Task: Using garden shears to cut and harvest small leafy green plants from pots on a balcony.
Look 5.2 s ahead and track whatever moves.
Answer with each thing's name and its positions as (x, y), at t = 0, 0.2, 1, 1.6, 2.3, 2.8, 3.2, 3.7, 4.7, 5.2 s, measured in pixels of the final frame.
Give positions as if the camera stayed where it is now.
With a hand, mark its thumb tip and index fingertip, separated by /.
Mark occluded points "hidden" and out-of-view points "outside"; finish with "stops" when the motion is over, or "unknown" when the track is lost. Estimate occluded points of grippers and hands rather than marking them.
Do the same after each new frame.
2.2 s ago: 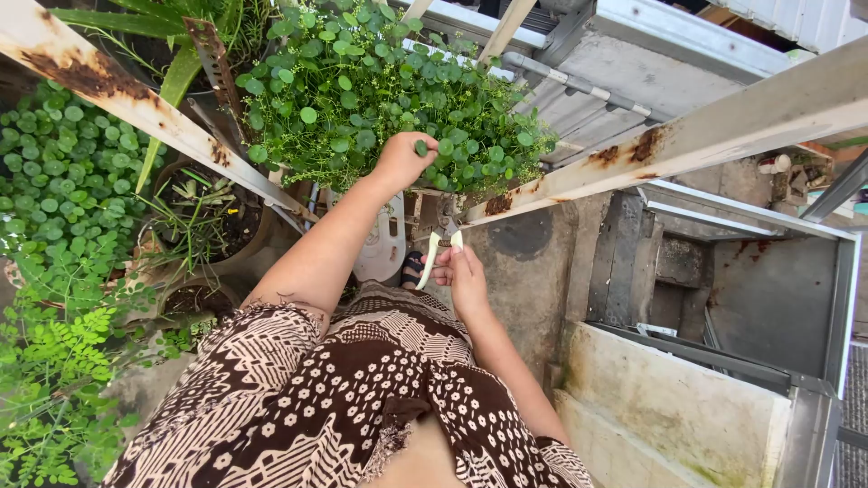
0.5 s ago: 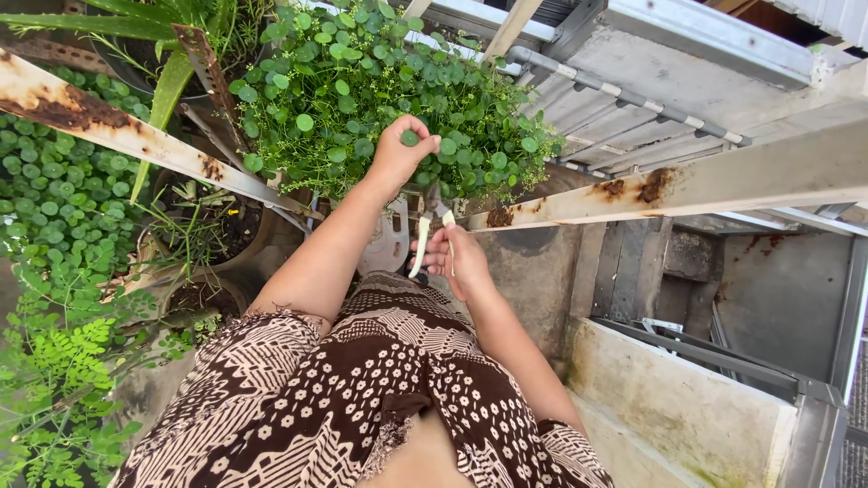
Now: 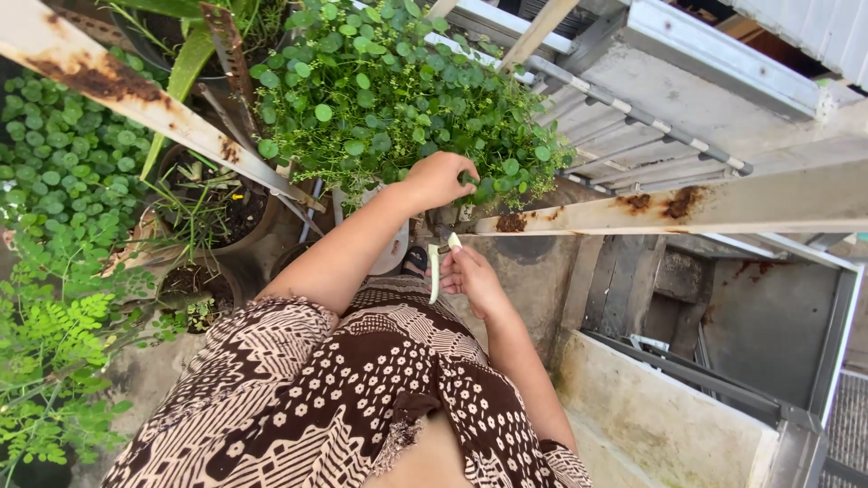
garden shears with cream handles: (443, 248) (438, 238) (423, 208) (412, 181) (350, 133) (330, 153) (335, 154) (339, 151) (363, 157) (379, 156)
bunch of round green leaves: (465, 178) (408, 130) (383, 135) (351, 115) (294, 98) (278, 104) (279, 105) (281, 106) (246, 123) (291, 112)
left hand: (472, 189)/(474, 177) (435, 137)/(439, 132) (397, 146)/(397, 134) (361, 118)/(365, 110) (300, 93)/(301, 85) (283, 103)/(286, 91) (283, 108)/(286, 92) (285, 108)/(290, 96) (251, 112)/(268, 110) (318, 105)/(313, 120)
right hand: (456, 247)/(446, 261) (452, 237)/(444, 253) (440, 206)/(430, 223) (431, 183)/(420, 202) (374, 134)/(362, 159) (347, 147)/(341, 173) (351, 148)/(343, 173) (353, 148)/(346, 169) (381, 155)/(369, 176) (398, 158)/(385, 176)

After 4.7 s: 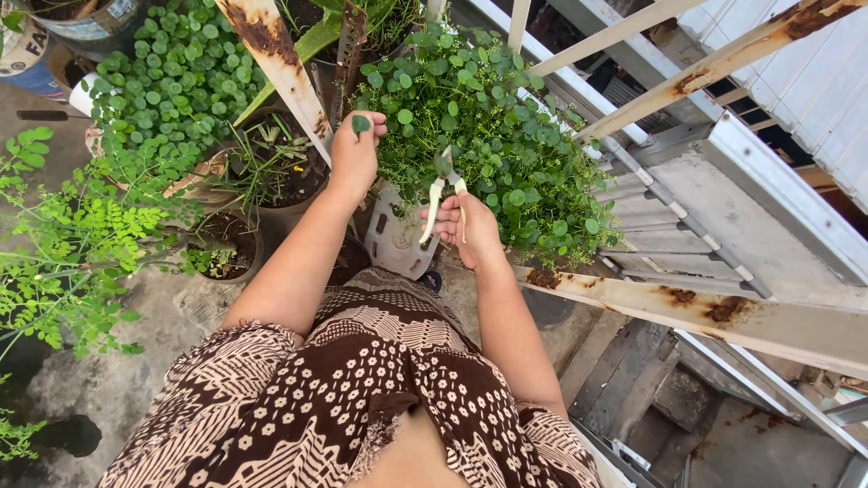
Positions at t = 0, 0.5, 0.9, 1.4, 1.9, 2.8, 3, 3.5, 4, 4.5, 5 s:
garden shears with cream handles: (448, 187) (463, 191) (467, 197) (480, 226) (454, 278) (486, 298) (483, 292) (496, 244) (492, 245) (493, 240) (497, 246)
bunch of round green leaves: (361, 125) (398, 128) (389, 129) (371, 143) (422, 185) (511, 195) (498, 176) (498, 183) (499, 193) (495, 191) (498, 179)
left hand: (370, 118)/(383, 120) (424, 130)/(413, 140) (412, 130)/(411, 131) (385, 152)/(388, 149) (430, 189)/(443, 190) (515, 215)/(518, 187) (516, 191)/(511, 186) (514, 202)/(505, 195) (512, 209)/(501, 205) (509, 203)/(505, 200) (517, 192)/(509, 190)
right hand: (463, 191)/(447, 205) (479, 199)/(462, 211) (484, 204)/(464, 215) (495, 236)/(474, 245) (469, 284)/(454, 296) (497, 307)/(481, 315) (495, 301)/(480, 309) (507, 251)/(488, 253) (505, 249)/(486, 252) (508, 244)/(489, 246) (508, 253)/(487, 253)

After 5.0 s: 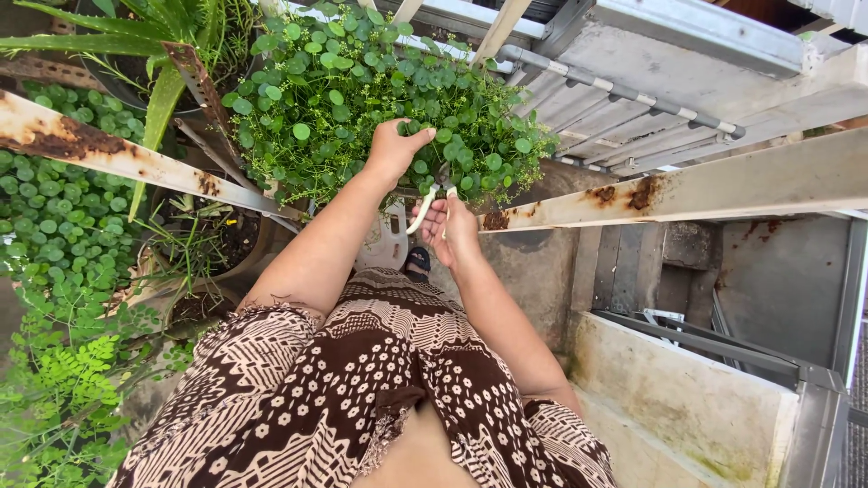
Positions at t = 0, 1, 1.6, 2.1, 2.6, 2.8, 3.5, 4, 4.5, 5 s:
garden shears with cream handles: (441, 194) (444, 213) (442, 214) (436, 197) (438, 189) (436, 191) (439, 217) (438, 198) (421, 166) (424, 171)
bunch of round green leaves: (408, 129) (422, 138) (420, 126) (411, 131) (409, 130) (398, 109) (426, 116) (412, 98) (399, 104) (399, 110)
left hand: (432, 132)/(425, 134) (435, 156)/(436, 148) (445, 131)/(439, 130) (435, 133)/(432, 136) (436, 134)/(430, 138) (426, 109)/(421, 114) (442, 139)/(432, 122) (431, 104)/(427, 99) (422, 112)/(415, 112) (422, 119)/(418, 117)
right hand: (454, 195)/(434, 205) (458, 218)/(441, 231) (457, 217)/(439, 230) (448, 197)/(432, 209) (450, 185)/(433, 198) (446, 194)/(426, 204) (454, 219)/(437, 235) (455, 201)/(436, 213) (436, 167)/(417, 179) (439, 169)/(419, 181)

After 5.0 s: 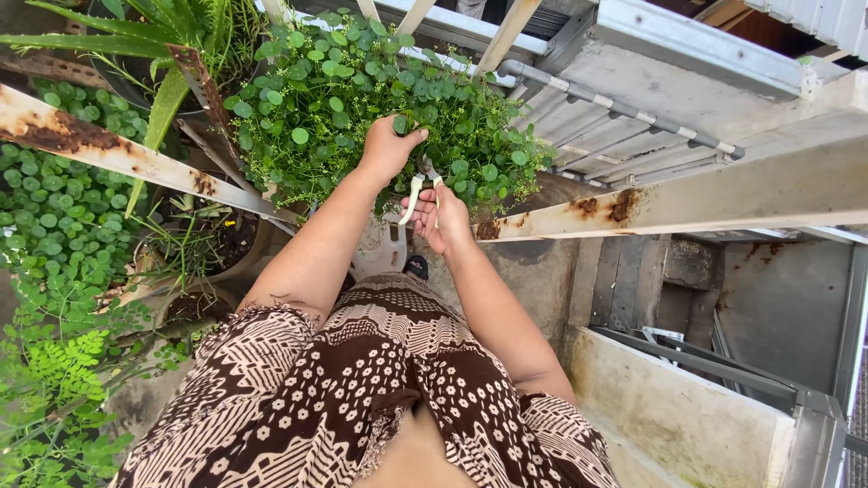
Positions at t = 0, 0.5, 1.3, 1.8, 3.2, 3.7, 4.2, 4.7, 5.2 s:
garden shears with cream handles: (426, 184) (431, 202) (424, 232) (425, 236) (428, 235) (429, 224) (435, 226) (432, 213) (437, 219)
bunch of round green leaves: (403, 125) (388, 107) (315, 123) (366, 141) (401, 138) (394, 126) (382, 112) (389, 119) (401, 130)
left hand: (426, 134)/(422, 131) (415, 113)/(414, 111) (334, 126)/(338, 138) (384, 147)/(377, 160) (412, 155)/(401, 145) (415, 135)/(408, 136) (407, 116)/(403, 122) (407, 123)/(405, 124) (417, 146)/(411, 137)
right hand: (441, 182)/(421, 194) (446, 203)/(423, 215) (438, 233)/(420, 247) (439, 239)/(424, 253) (440, 239)/(427, 252) (441, 230)/(426, 241) (447, 231)/(432, 243) (444, 217)/(428, 230) (450, 226)/(434, 237)

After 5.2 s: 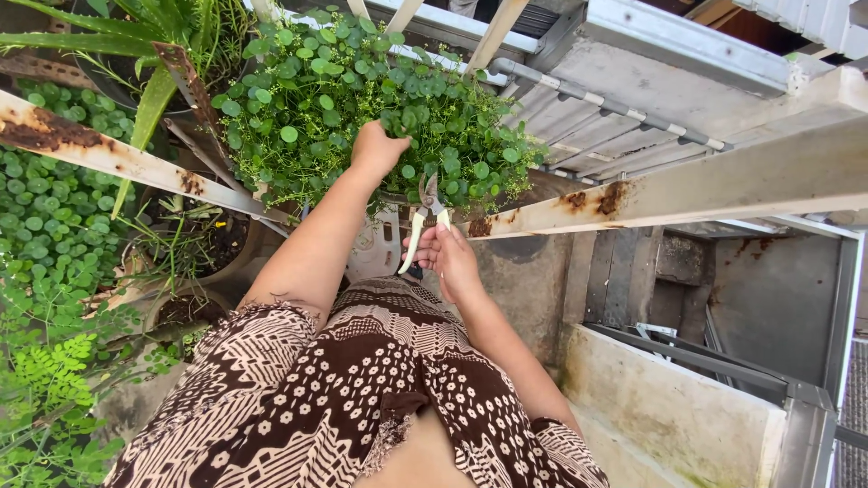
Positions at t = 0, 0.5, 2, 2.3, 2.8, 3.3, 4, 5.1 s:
garden shears with cream handles: (430, 217) (410, 171) (409, 154) (415, 183) (420, 226) (426, 275) (444, 269) (394, 224)
bunch of round green leaves: (393, 129) (378, 113) (355, 103) (334, 114) (293, 153) (316, 227) (368, 204) (340, 185)
left hand: (410, 144)/(404, 135) (398, 116)/(395, 111) (379, 103)/(377, 105) (352, 116)/(354, 120) (311, 147)/(313, 159) (343, 228)/(338, 228) (390, 204)/(381, 189) (365, 182)/(361, 182)
right hand: (443, 224)/(427, 235) (421, 174)/(405, 186) (418, 153)/(401, 164) (427, 187)/(409, 199) (433, 229)/(416, 241) (438, 278)/(423, 291) (453, 273)/(441, 284) (400, 221)/(394, 235)

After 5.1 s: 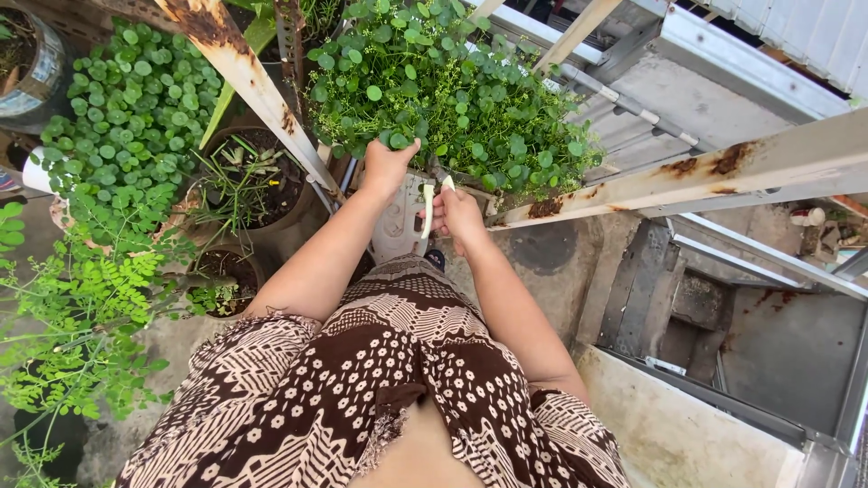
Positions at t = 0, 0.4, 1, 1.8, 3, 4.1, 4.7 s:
garden shears with cream handles: (438, 190) (440, 193) (458, 240) (491, 259) (483, 214) (479, 234) (481, 245)
bunch of round green leaves: (395, 140) (390, 136) (398, 148) (481, 180) (463, 155) (458, 134) (477, 135)
left hand: (420, 141)/(415, 141) (415, 137)/(411, 136) (416, 152)/(420, 164) (499, 194)/(496, 181) (483, 167)/(475, 163) (480, 146)/(473, 152) (497, 145)/(491, 153)
right hand: (445, 188)/(436, 201) (446, 191)/(438, 206) (467, 241)/(455, 252) (498, 262)/(486, 272) (498, 216)/(481, 224) (493, 236)/(473, 248) (497, 248)/(476, 261)

